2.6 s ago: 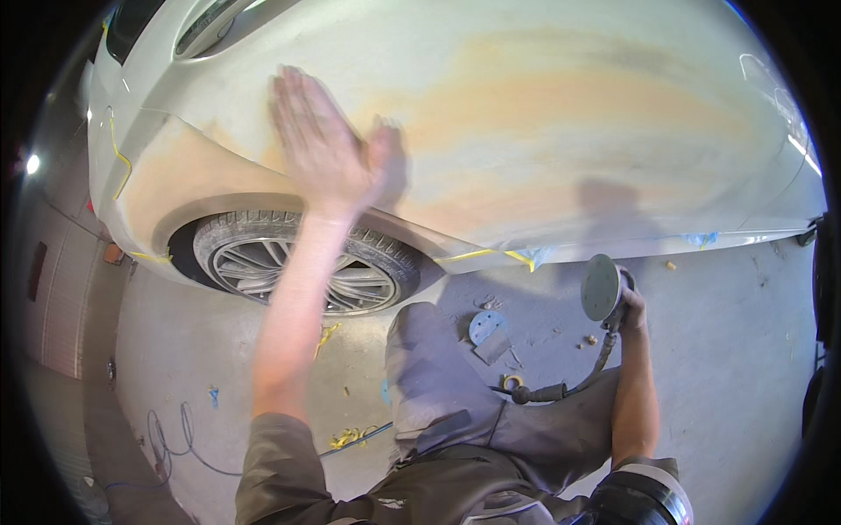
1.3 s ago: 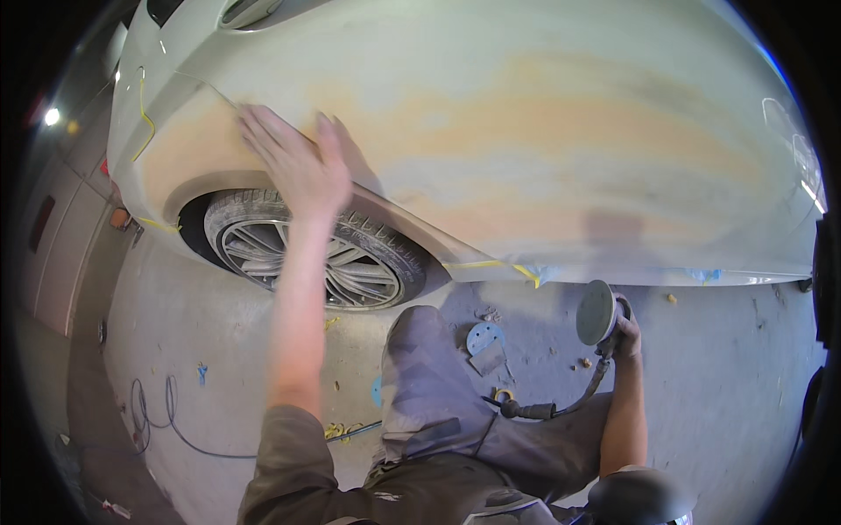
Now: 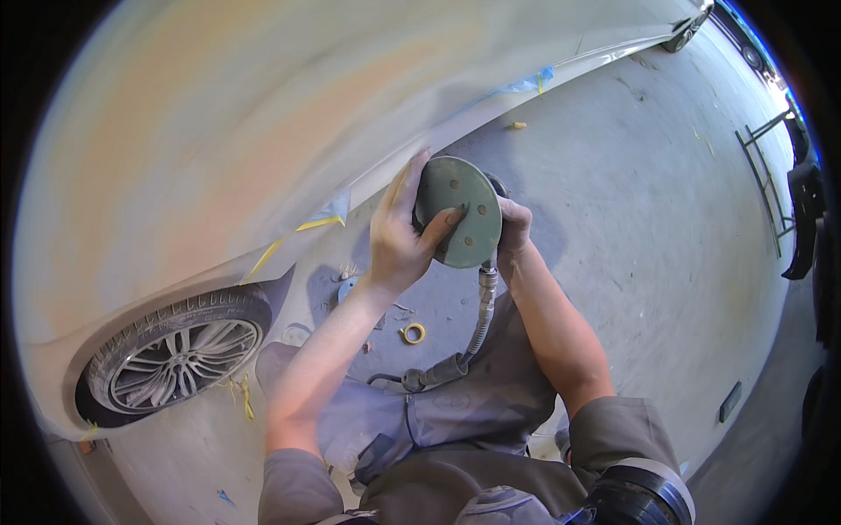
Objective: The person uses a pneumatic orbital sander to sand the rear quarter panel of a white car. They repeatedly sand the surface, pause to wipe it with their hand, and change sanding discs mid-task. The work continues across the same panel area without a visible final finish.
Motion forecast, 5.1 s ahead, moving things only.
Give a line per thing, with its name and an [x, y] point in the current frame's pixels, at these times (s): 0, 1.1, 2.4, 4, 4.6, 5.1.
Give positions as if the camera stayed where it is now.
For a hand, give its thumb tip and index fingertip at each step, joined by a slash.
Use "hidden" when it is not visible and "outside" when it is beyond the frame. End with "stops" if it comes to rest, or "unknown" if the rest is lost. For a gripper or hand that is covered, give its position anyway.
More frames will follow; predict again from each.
pneumatic orbital sander: [470, 213] [523, 246] hidden hidden hidden hidden
left hand: [458, 209]/[426, 151] [269, 467]/[267, 464] outside [71, 342]/[73, 343] [73, 296]/[75, 296] [63, 214]/[64, 215]
right hand: [498, 201]/[452, 174] [541, 228]/[548, 227] [197, 470]/[204, 470] [82, 300]/[83, 300] [60, 213]/[63, 210] [88, 225]/[90, 224]

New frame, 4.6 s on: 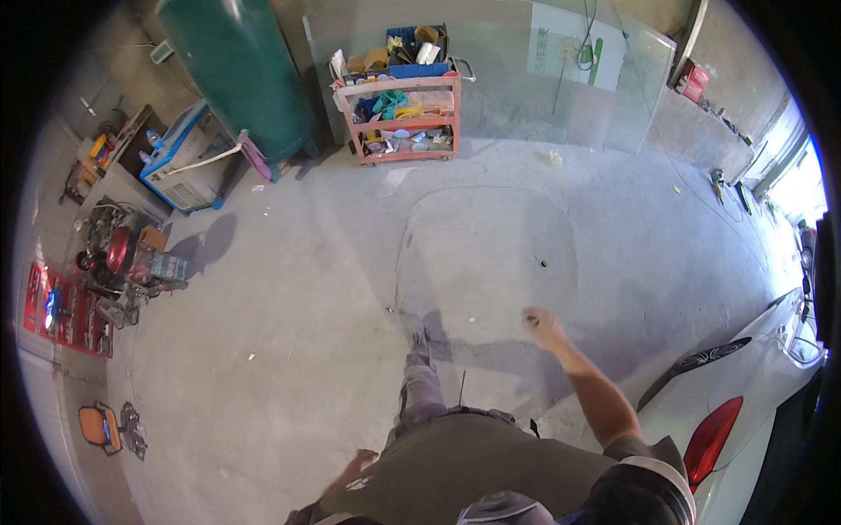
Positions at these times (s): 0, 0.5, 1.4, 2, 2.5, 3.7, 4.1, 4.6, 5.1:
fresh teal-green sanding disc: hidden hidden hidden hidden [394, 46] [480, 516] outside hidden hidden
light blue sanding disc: hidden hidden hidden hidden [395, 44] [486, 518] outside outside hidden
left hand: [379, 452]/[379, 448] [345, 189]/[342, 190] [380, 89]/[383, 91] [382, 81]/[381, 84] [383, 50]/[384, 47] [463, 481]/[472, 515] outside outside unknown
right hand: [528, 323]/[528, 315] [499, 350]/[506, 353] [429, 211]/[432, 220] [418, 180]/[423, 190] [410, 158]/[413, 166] [477, 487]/[473, 472] outside outside unknown

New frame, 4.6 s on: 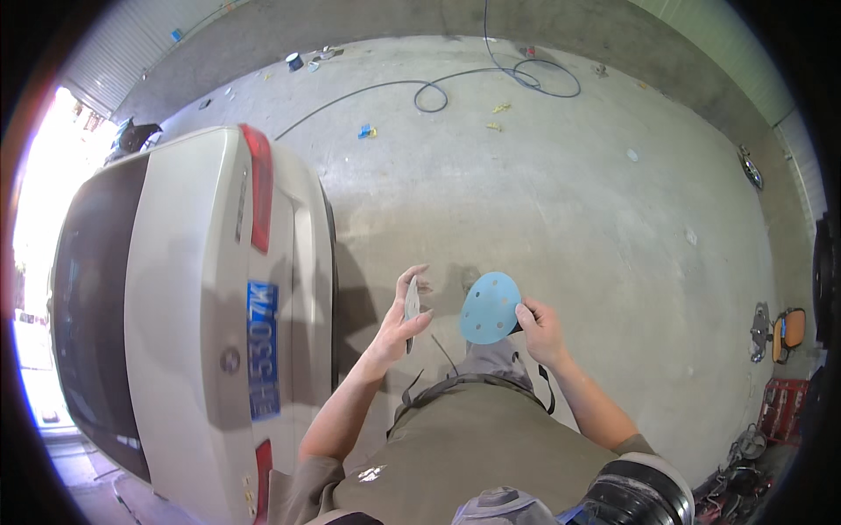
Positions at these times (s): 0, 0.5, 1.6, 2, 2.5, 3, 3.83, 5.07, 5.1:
pneumatic orbital sander: hidden [190, 188] [190, 188] [190, 188] [190, 188] [193, 190] [173, 173] stops
fresh teal-green sanding disc: [411, 312] [319, 92] [197, 84] [165, 105] [171, 144] [208, 179] stops
light blue sanding disc: [490, 308] [361, 80] [212, 87] [181, 102] [180, 158] [218, 195] stops
left hand: [425, 317]/[422, 267] [332, 118]/[345, 121] [210, 97]/[214, 100] [178, 109]/[181, 111] [184, 162]/[189, 163] [223, 199]/[228, 198] [170, 177]/[169, 183] [165, 175]/[171, 174] [164, 175]/[171, 174]
right hand: [515, 305]/[510, 318] [380, 78]/[386, 89] [215, 84]/[222, 83] [185, 100]/[188, 101] [176, 146]/[180, 146] [194, 193]/[195, 189] [176, 169]/[173, 180] stops

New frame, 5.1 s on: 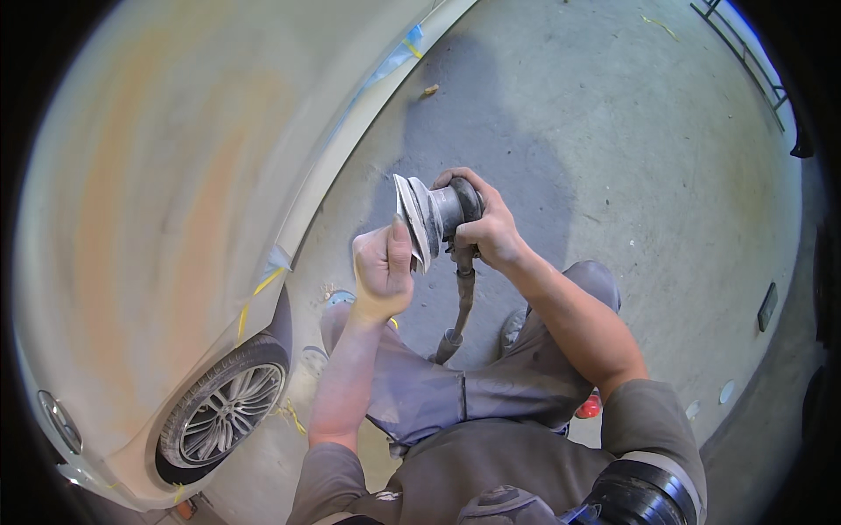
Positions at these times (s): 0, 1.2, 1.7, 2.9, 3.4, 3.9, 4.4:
pneumatic orbital sander: [442, 213] [533, 177] [541, 170] [510, 175] [491, 191] [438, 206] [398, 235]
worn gray-green sanding disc: [405, 223] [423, 155] stops
fresh teal-green sanding disc: [331, 349] [331, 349] [347, 345] [360, 345] [358, 349] [348, 287] [408, 245]
left hand: [401, 219]/[410, 253] [340, 279]/[338, 271] [357, 353]/[332, 341] [350, 394]/[340, 389] [358, 319]/[343, 315] [293, 292]/[301, 281] [319, 244]/[325, 226]
right hand: [463, 240]/[438, 190] [565, 196]/[545, 176] [576, 196]/[559, 178] [548, 191]/[532, 172] [539, 208]/[514, 185] [493, 209]/[456, 182] [450, 230]/[389, 189]

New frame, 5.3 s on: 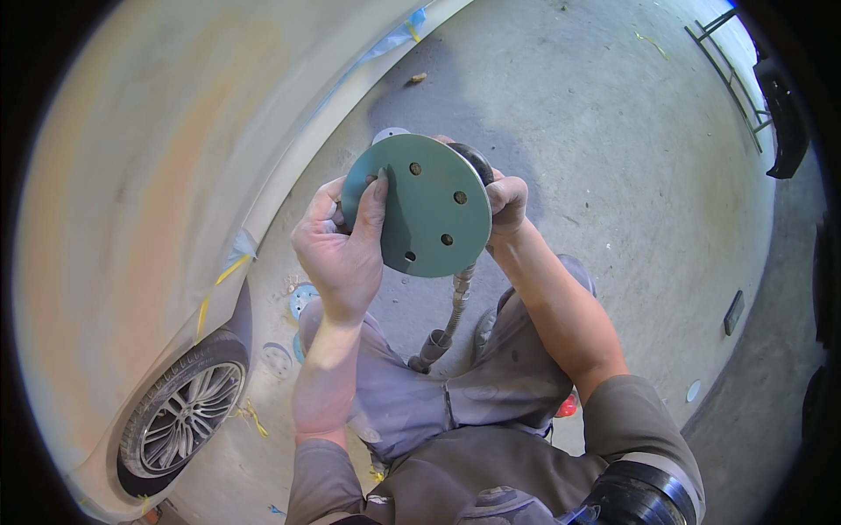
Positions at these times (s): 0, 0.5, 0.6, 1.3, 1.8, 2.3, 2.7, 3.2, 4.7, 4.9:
pneumatic orbital sander: [444, 197] [448, 178] [436, 164] [363, 57] [269, 49] outside hidden hidden hidden hidden
fresh teal-green sanding disc: [417, 205] [429, 186] [406, 163] [327, 56] hidden hidden hidden hidden hidden hidden
left hand: [376, 183]/[372, 173] [452, 201]/[386, 123] [419, 164]/[382, 113] unknown
right hand: [490, 205]/[424, 149] [470, 207]/[422, 147] [453, 195]/[429, 134] [357, 78]/[404, 34] [249, 86]/[295, 12] outside unknown

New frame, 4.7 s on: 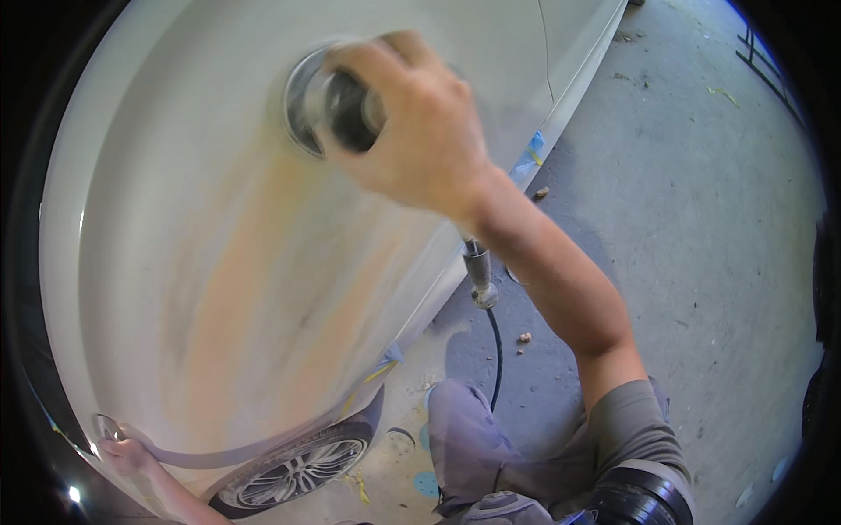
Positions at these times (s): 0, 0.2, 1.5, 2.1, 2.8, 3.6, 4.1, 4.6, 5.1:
pneumatic orbital sander: [336, 105] [419, 26] [311, 206] [340, 232] [354, 120] [453, 85] [456, 107] [221, 225] [347, 72]
right hand: [343, 101]/[346, 45] [410, 32]/outside [324, 230]/[292, 189] [340, 247]/[311, 212] [365, 142]/[365, 87] [434, 86]/[460, 54] [439, 107]/[463, 72] [242, 244]/[210, 208] [319, 91]/[330, 33]

